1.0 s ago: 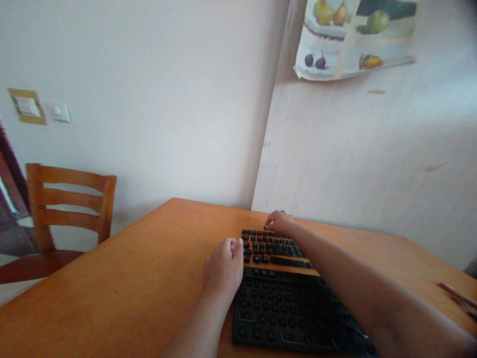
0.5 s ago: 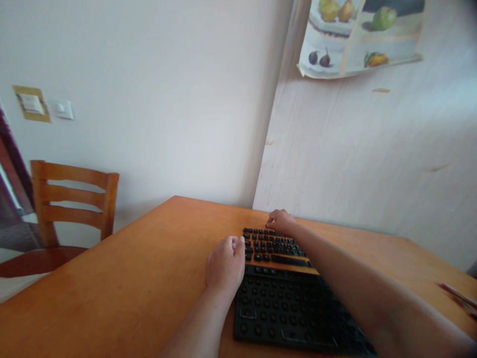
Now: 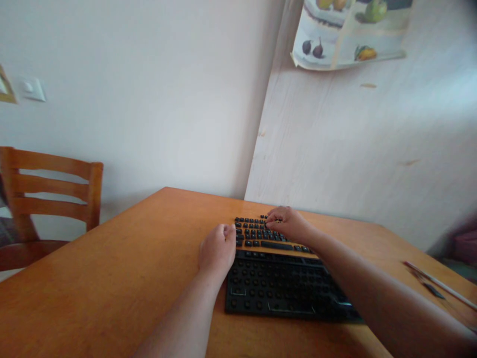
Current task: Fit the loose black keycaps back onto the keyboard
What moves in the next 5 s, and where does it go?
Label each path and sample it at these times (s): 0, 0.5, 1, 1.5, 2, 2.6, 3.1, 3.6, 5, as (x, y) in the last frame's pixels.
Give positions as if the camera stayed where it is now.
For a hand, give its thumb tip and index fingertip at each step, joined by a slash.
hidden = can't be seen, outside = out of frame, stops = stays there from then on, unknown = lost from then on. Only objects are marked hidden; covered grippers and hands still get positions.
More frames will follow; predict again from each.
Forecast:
small black keycap: (266, 223) (269, 252) (269, 254) stops
right hand: (268, 225)/(267, 226) (273, 254)/(270, 254) (272, 255)/(270, 257) (272, 255)/(270, 256) (272, 254)/(271, 257) (271, 256)/(271, 258) (272, 255)/(271, 260) (280, 248)/(272, 251) (281, 260)/(270, 262)

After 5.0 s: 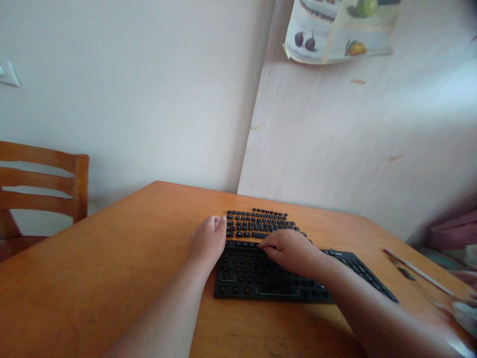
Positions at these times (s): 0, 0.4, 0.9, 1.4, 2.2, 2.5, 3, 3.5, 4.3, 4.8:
left hand: (225, 218)/(223, 226) (225, 218)/(223, 226) (225, 218)/(223, 226) (225, 218)/(223, 226) (224, 218)/(223, 226) (224, 218)/(223, 225) (222, 213)/(218, 213) (223, 210)/(211, 200) (221, 213)/(208, 203) (217, 207)/(205, 201)
right hand: (269, 249)/(259, 251) (265, 247)/(255, 248) (261, 249)/(252, 251) (257, 251)/(242, 245) (269, 249)/(254, 246) (272, 247)/(258, 248) (256, 257)/(241, 254) (242, 286)/(230, 248) (237, 300)/(225, 259) (242, 289)/(230, 264)

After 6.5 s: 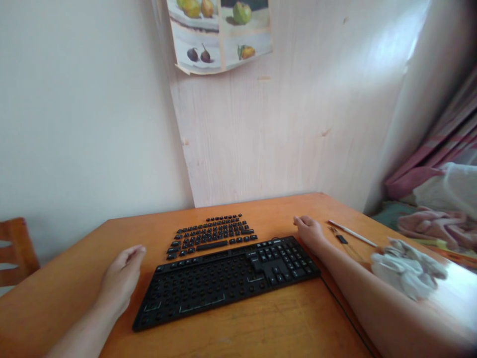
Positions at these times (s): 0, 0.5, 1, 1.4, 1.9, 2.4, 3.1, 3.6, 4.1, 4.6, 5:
small black keycap: hidden (208, 220) (208, 220) (208, 220) (208, 219) (209, 219) (201, 218) (187, 248) (207, 251) (206, 253) (207, 256)
left hand: (145, 248)/(144, 246) (151, 236)/(151, 234) (194, 219)/(193, 221) (203, 218)/(202, 218) (207, 220)/(208, 219) (207, 221)/(207, 221) (200, 220)/(200, 221) (188, 250)/(189, 251) (205, 251)/(205, 251) (203, 255)/(203, 255) (204, 257)/(204, 258)

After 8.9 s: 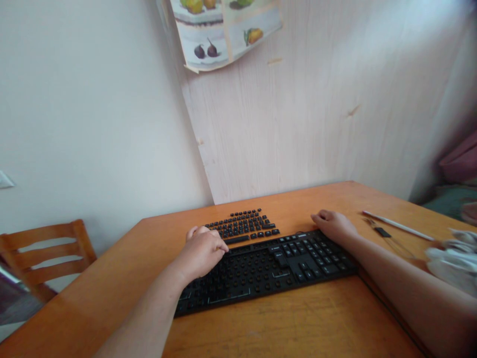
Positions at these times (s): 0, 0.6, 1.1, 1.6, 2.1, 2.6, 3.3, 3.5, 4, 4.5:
left hand: (223, 251)/(229, 255) (224, 251)/(229, 255) (225, 251)/(229, 255) (223, 250)/(228, 254) (224, 250)/(230, 255) (226, 237)/(227, 240) (225, 215)/(226, 216) (227, 214)/(228, 215) (230, 215)/(231, 214) (231, 216)/(230, 216)

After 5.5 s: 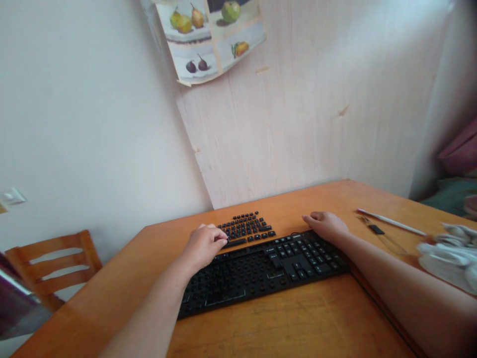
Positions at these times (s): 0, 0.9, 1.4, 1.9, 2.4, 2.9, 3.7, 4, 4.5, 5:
small black keycap: (227, 239) (231, 252) stops
left hand: (226, 241)/(227, 242) (230, 254)/(231, 255) (229, 254)/(232, 257) (230, 255)/(232, 259) (230, 255)/(231, 260) (230, 255)/(231, 260) (230, 253)/(232, 259) (228, 257)/(232, 263) (230, 264)/(234, 268) (224, 254)/(233, 257)

